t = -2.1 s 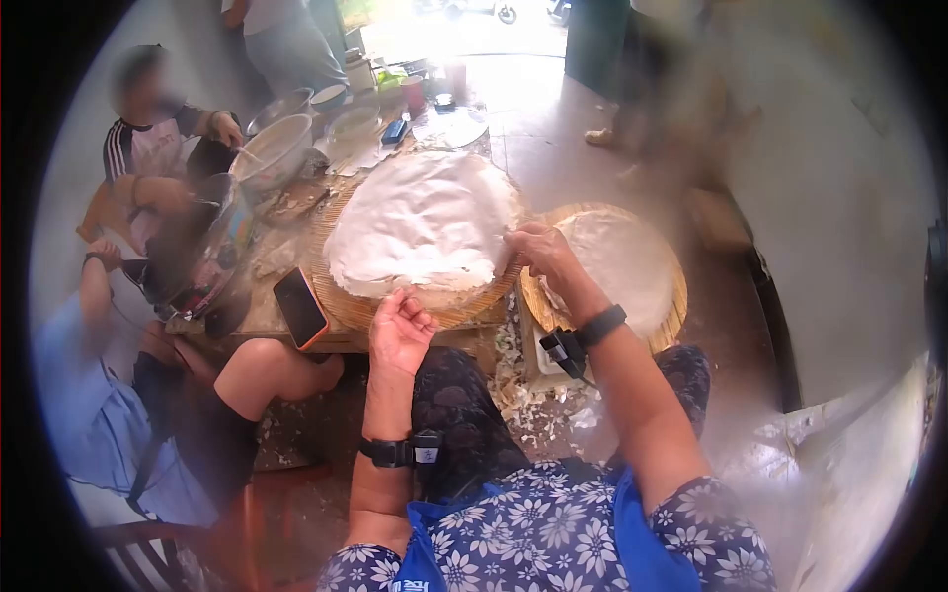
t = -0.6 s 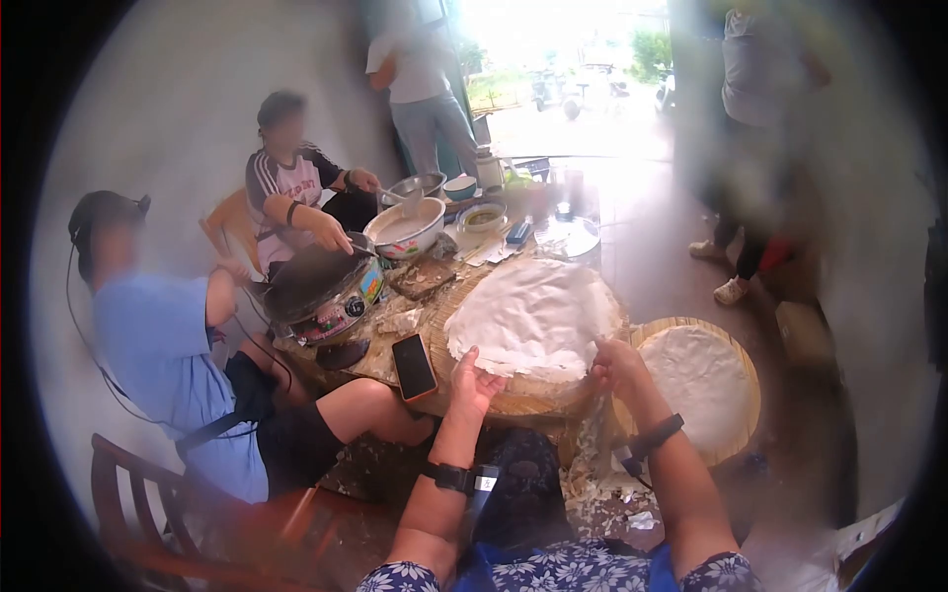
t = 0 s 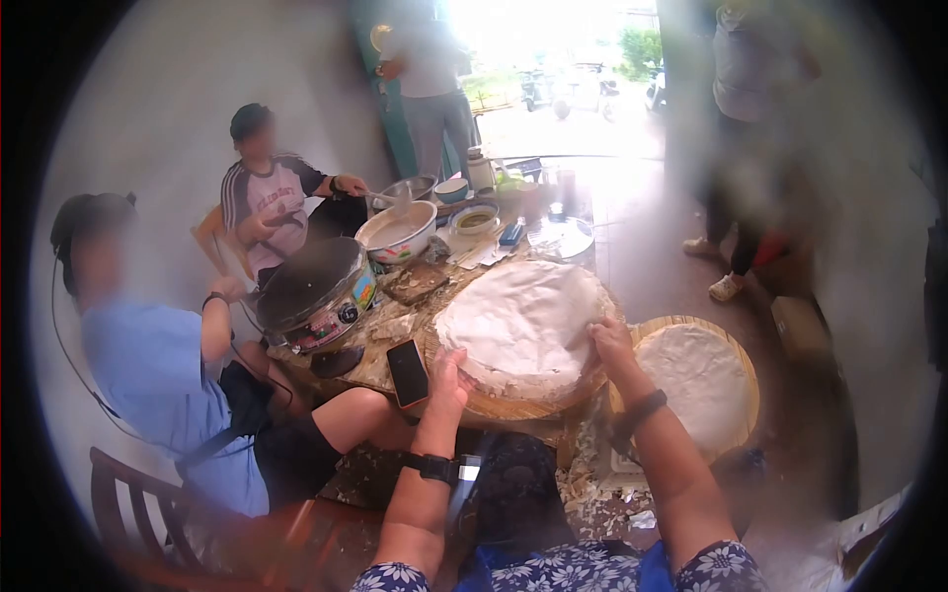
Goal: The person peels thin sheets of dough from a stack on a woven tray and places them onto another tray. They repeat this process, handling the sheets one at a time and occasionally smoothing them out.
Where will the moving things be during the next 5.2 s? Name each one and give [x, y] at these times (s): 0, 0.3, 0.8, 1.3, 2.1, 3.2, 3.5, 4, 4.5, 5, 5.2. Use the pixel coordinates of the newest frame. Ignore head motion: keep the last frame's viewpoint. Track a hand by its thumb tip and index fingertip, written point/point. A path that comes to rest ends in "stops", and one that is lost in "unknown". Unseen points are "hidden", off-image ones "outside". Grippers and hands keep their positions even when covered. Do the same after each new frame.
thin round dough sheet: [524, 321] [532, 310] [674, 294] [689, 381] [683, 381] [689, 381] stops
left hand: [464, 349]/[462, 335] [477, 325]/[471, 305] [639, 314]/[632, 292] [647, 406]/[647, 402] [645, 409]/[641, 405] [645, 378]/[638, 359] [686, 381]/[685, 377] [695, 388]/[700, 369] [692, 396]/[697, 377] [677, 399]/[682, 393] [634, 425]/[632, 433]
right hand: [592, 324]/[587, 325] [611, 309]/[604, 305] [751, 316]/[746, 307] [741, 399]/[741, 394] [743, 415]/[743, 409] [759, 405]/[754, 408] [749, 370]/[770, 351] [749, 389]/[711, 355] [693, 416]/[698, 364] [699, 404]/[702, 359] [707, 390]/[704, 358]

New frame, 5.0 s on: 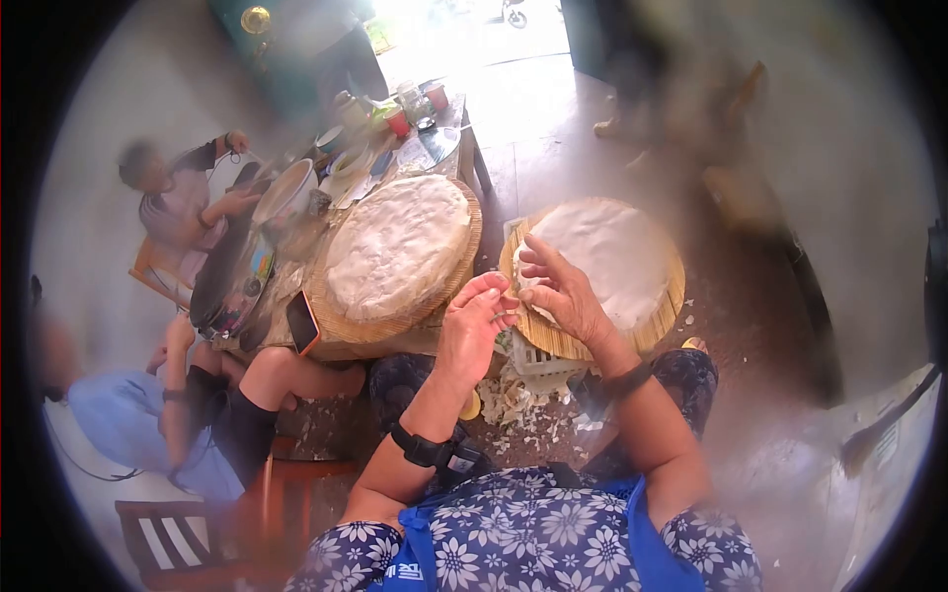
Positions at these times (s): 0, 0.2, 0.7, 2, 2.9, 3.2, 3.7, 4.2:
left hand: [492, 290]/[502, 282] [501, 324]/[505, 334] [497, 341]/[490, 315] [393, 313]/[393, 307] stops
right hand: [524, 292]/[533, 238] [537, 274]/[542, 236] [538, 267]/[543, 238] [508, 285]/[507, 285] [456, 269]/[453, 273] [457, 271]/[452, 273] [466, 277]/[459, 277] [479, 233]/[478, 243]

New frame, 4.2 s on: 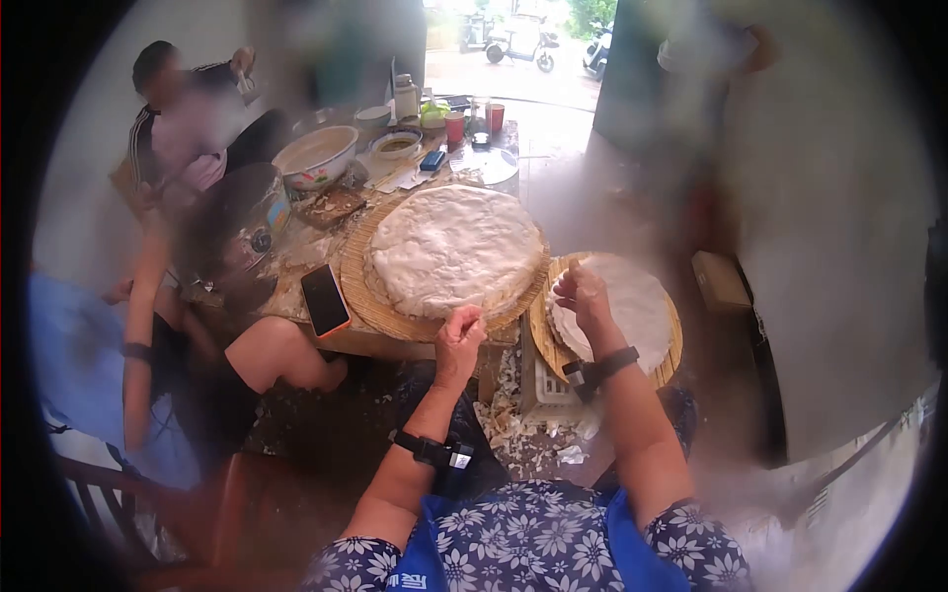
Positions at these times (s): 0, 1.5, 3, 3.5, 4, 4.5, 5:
thin round dough sheet: [455, 249] [447, 251] [515, 256] [657, 245] [633, 297] [616, 314] [618, 316]
left hand: [482, 321]/[480, 312] [477, 322]/[474, 306] [475, 300]/[471, 281] [633, 229]/[631, 214] [599, 307]/[598, 300] [574, 327]/[570, 322] [570, 329]/[569, 327]
right hand: [573, 266]/[566, 274] [529, 233]/[533, 240] [613, 236]/[615, 235] [730, 258]/[729, 250] [684, 324]/[685, 316] [663, 344]/[661, 344] [659, 353]/[661, 356]

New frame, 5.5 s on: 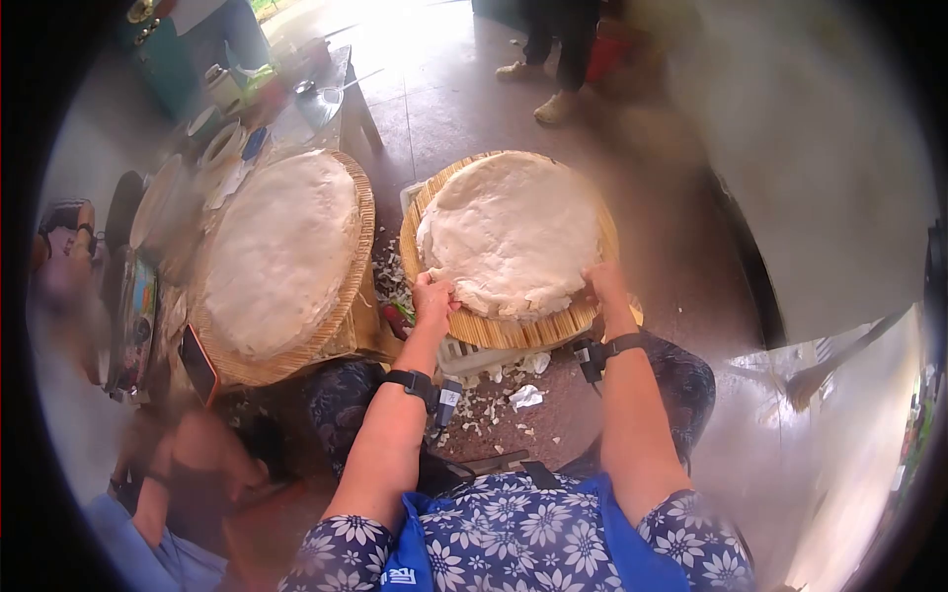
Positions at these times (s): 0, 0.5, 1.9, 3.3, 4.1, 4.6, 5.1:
thin round dough sheet: [281, 255] [281, 255] [281, 255] [281, 255] [281, 255] [277, 246] [280, 235]
left hand: [451, 283]/[445, 273] [464, 288]/[468, 273] [422, 302]/[425, 286] [231, 365]/[227, 351] [227, 357]/[224, 345] [211, 347]/[213, 340] [207, 303]/[217, 303]
right hand: [582, 272]/[587, 275] [561, 194]/[567, 182] [467, 228]/[471, 229] [398, 306]/[401, 302] [358, 301]/[359, 306] [358, 298]/[356, 300] [357, 281]/[357, 283]

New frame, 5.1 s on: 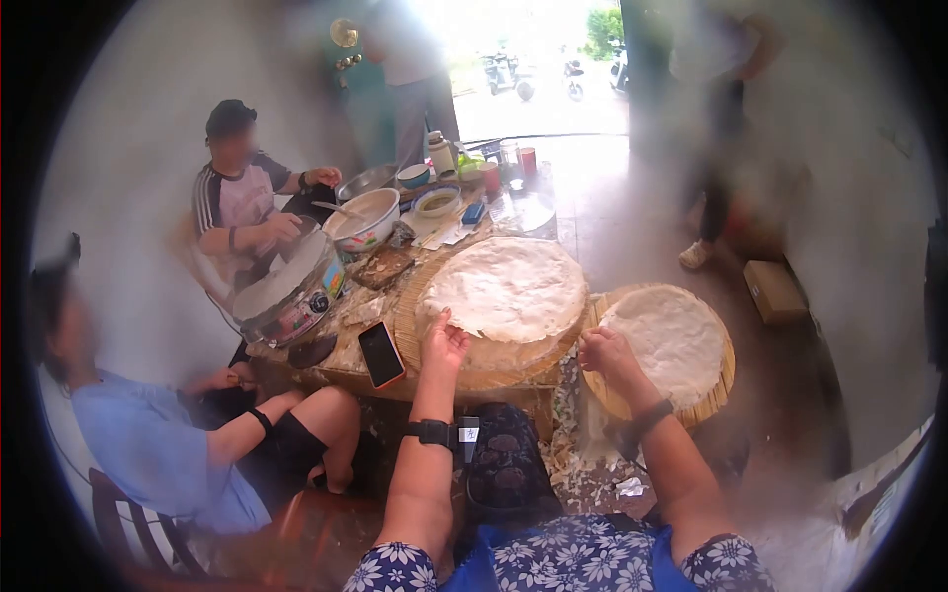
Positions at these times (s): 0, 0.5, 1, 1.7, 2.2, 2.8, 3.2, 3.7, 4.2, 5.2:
thin round dough sheet: [504, 290] [516, 285] [510, 289] [521, 282] [517, 278] [530, 260] [586, 254] [647, 292] [640, 312] [679, 322]
left hand: [446, 308]/[451, 312] [474, 320]/[475, 321] [470, 326]/[470, 320] [471, 303]/[469, 302] [478, 296]/[448, 278] [500, 259]/[471, 237] [573, 225]/[565, 194] [629, 245]/[617, 216] [647, 256]/[638, 225] [616, 329]/[613, 316]
right hand: [589, 333]/[584, 336] [594, 304]/[586, 310] [613, 350]/[607, 345] [645, 359]/[642, 360] [643, 364]/[639, 367] [643, 366]/[639, 368] [654, 361]/[649, 364] [670, 354]/[653, 359] [675, 359]/[659, 360] [742, 313]/[741, 306]

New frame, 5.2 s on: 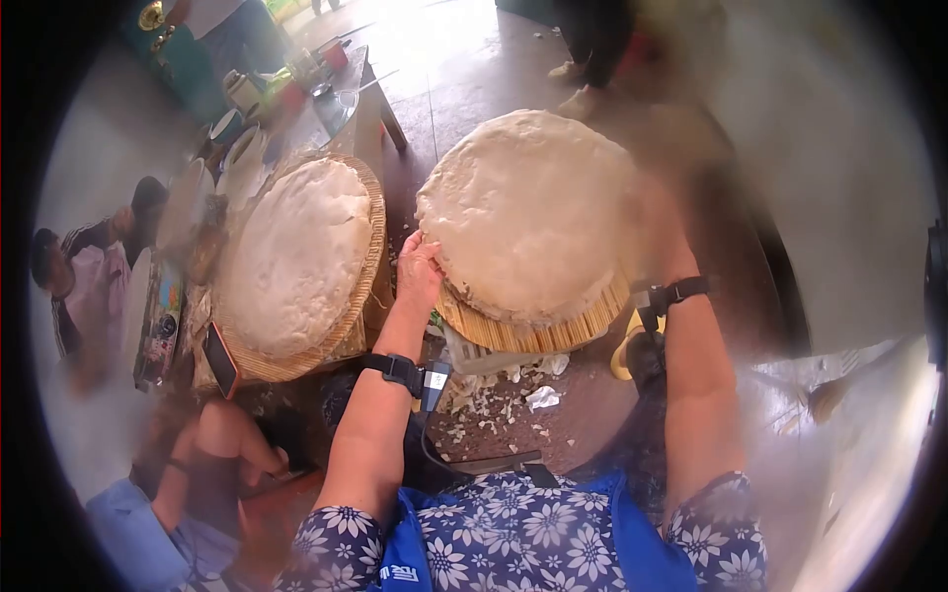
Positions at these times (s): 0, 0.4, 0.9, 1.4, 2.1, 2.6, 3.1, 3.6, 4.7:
thin round dough sheet: [529, 216] [528, 239] stops
left hand: [439, 245]/[433, 226] [450, 271]/[443, 260] [453, 273]/[440, 262] [449, 274]/[436, 262] [471, 283]/[441, 259] [467, 282]/[438, 258] [461, 293]/[451, 289] [466, 306]/[438, 288] [340, 371]/[344, 358]
right hand: [630, 191]/[628, 180] [608, 219]/[606, 210] [613, 226]/[614, 217] [619, 212]/[618, 204] [582, 183]/[592, 177] [581, 192]/[593, 187] [595, 185]/[600, 177] [549, 265]/[551, 246] [518, 340]/[520, 323]

